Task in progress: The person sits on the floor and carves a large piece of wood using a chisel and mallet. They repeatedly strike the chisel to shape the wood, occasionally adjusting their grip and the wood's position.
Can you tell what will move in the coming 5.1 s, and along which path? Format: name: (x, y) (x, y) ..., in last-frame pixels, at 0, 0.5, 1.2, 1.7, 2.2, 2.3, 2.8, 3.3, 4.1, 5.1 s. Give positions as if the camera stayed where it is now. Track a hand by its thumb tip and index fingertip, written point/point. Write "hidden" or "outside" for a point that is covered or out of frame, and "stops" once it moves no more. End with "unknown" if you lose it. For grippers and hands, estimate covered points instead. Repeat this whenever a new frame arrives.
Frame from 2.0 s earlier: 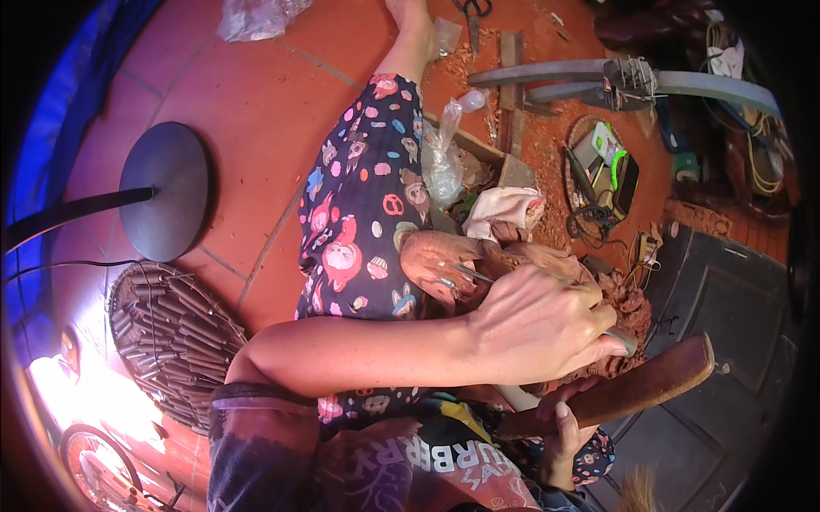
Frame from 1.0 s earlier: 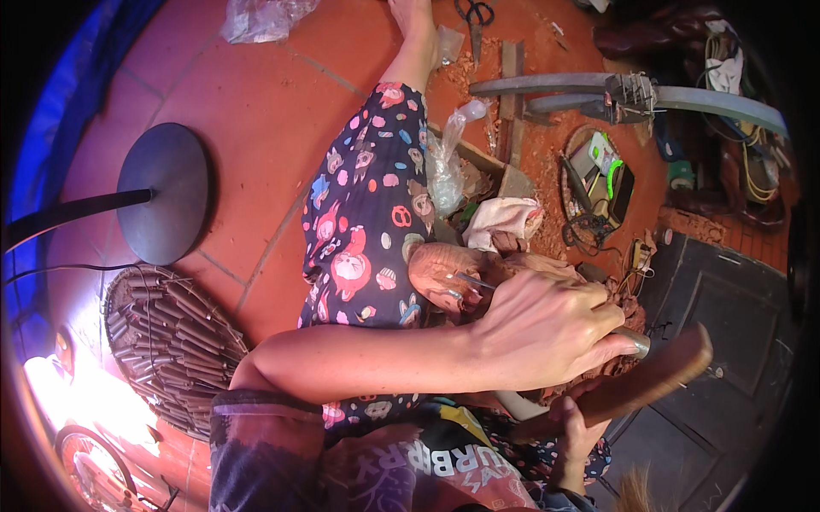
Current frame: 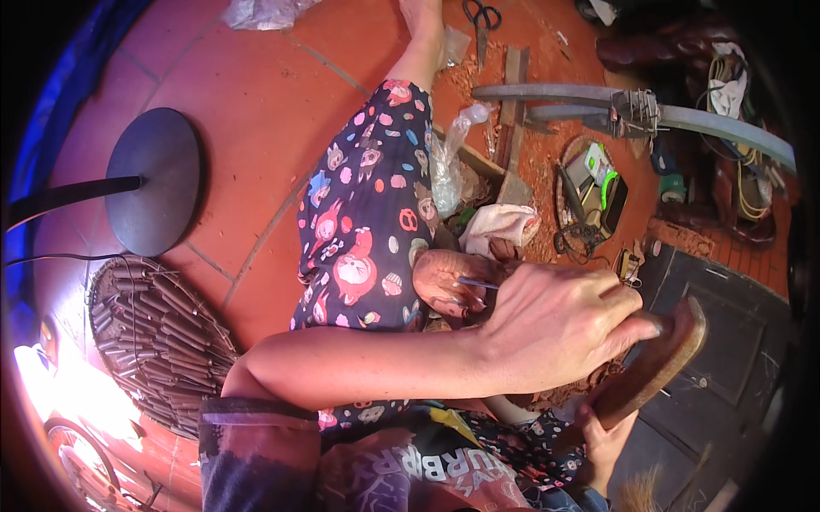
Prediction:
metal carving chisel: (564, 303) (566, 291) (575, 277) (573, 261) (565, 243) (565, 237) (563, 340) (506, 354) (481, 355) (511, 352)
flat wooden mallet: (641, 378) (649, 367) (684, 359) (695, 330) (712, 306) (723, 321) (726, 329) (602, 428) hidden hidden
left hand: (634, 334)/(622, 305) (638, 315)/(628, 281) (652, 296)/(641, 260) (658, 268)/(637, 241) (648, 228)/(625, 211) (647, 217)/(627, 201) (624, 378)/(651, 328) (514, 438)/(511, 404) (508, 411)/(509, 383) (548, 432)/(555, 386)
right hand: (585, 405)/(612, 380) (601, 401)/(628, 371) (631, 384)/(659, 354) (645, 375)/(670, 335) (654, 361)/(685, 318) (667, 364)/(691, 311) (665, 383)/(702, 324) (519, 465)/(537, 423) unknown

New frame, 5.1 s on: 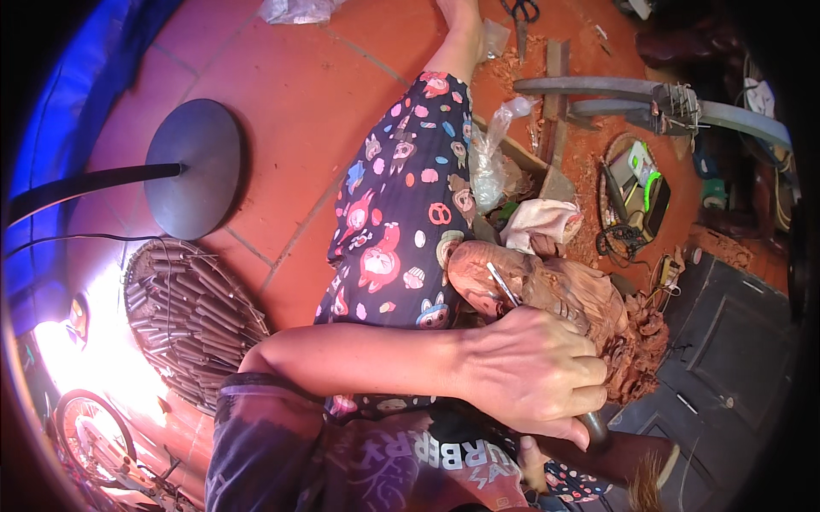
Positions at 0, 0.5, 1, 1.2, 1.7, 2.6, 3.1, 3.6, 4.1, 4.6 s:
metal carving chisel: (545, 352) (530, 394) (549, 371) (552, 358) (525, 422) (465, 375) (500, 401) (569, 375) (579, 357) (535, 391)
flat wooden mallet: hidden hidden hidden hidden hidden (549, 438) (558, 454) (581, 458) (582, 446) (552, 473)
left hand: (573, 440)/(586, 392) (570, 434)/(598, 393) (577, 435)/(592, 395) (578, 428)/(587, 386) (567, 454)/(567, 430) (500, 390)/(495, 349) (526, 424)/(532, 391) (598, 444)/(591, 396) (614, 420)/(602, 376) (542, 460)/(537, 410)

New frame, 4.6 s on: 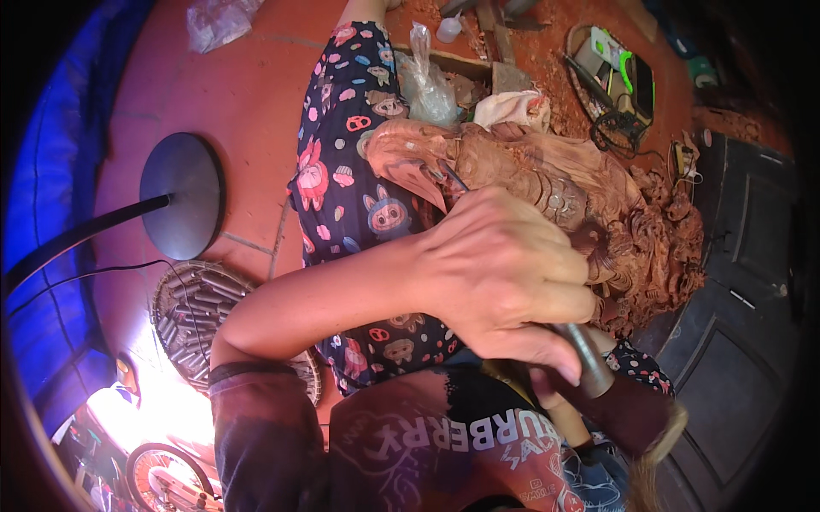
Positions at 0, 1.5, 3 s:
metal carving chisel: (528, 279) (484, 327) hidden
flat wooden mallet: (605, 399) (602, 388) (586, 368)
left hand: (566, 373)/(541, 304) (514, 330)/(518, 275) (253, 383)/(264, 386)
right hand: (527, 379)/(558, 352) (557, 408)/(582, 371) (533, 349)/(563, 334)

